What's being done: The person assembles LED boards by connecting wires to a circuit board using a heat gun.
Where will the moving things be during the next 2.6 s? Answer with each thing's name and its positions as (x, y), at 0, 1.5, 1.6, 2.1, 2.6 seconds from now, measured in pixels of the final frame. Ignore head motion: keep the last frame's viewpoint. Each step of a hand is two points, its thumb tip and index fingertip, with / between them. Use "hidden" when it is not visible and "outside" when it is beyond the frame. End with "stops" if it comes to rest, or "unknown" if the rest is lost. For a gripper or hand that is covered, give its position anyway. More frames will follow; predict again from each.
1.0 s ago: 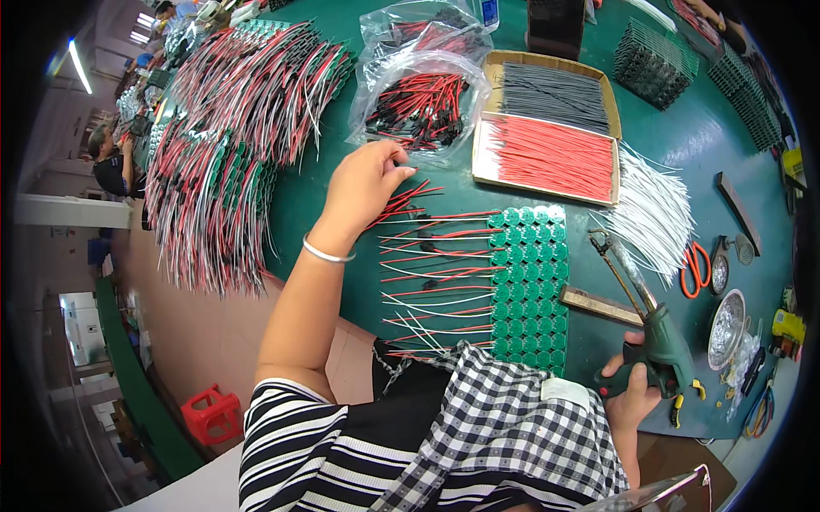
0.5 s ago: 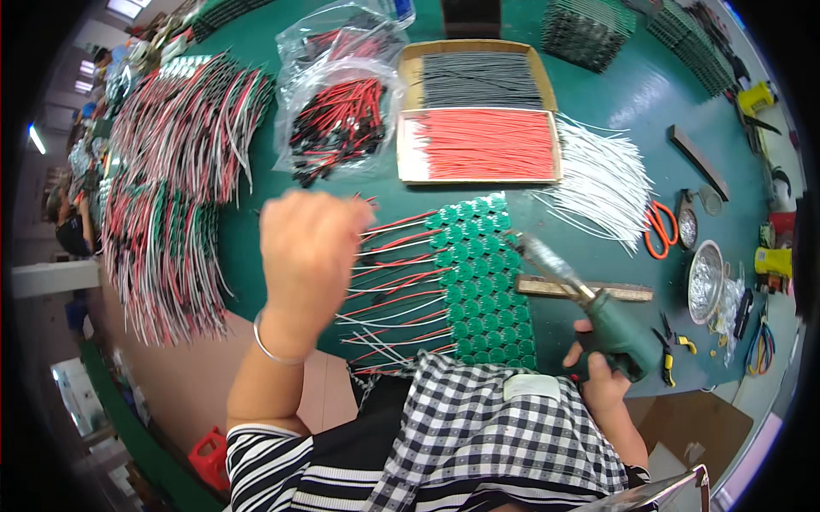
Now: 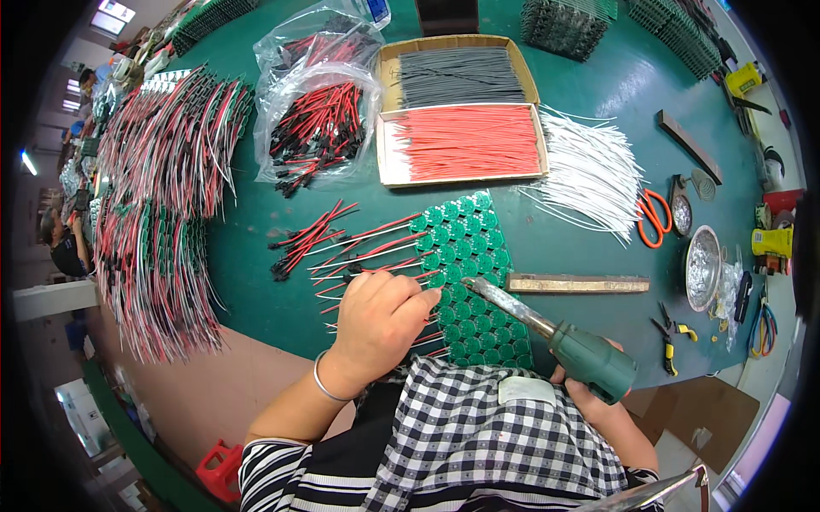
green soldering gun with metal barrel: (574, 348) (577, 346) (571, 348) (557, 352) (551, 356)
right hand: (559, 377)/(556, 364) (564, 369)/(559, 356) (557, 374)/(553, 362) (550, 373)/(552, 369) (543, 390)/(545, 363)

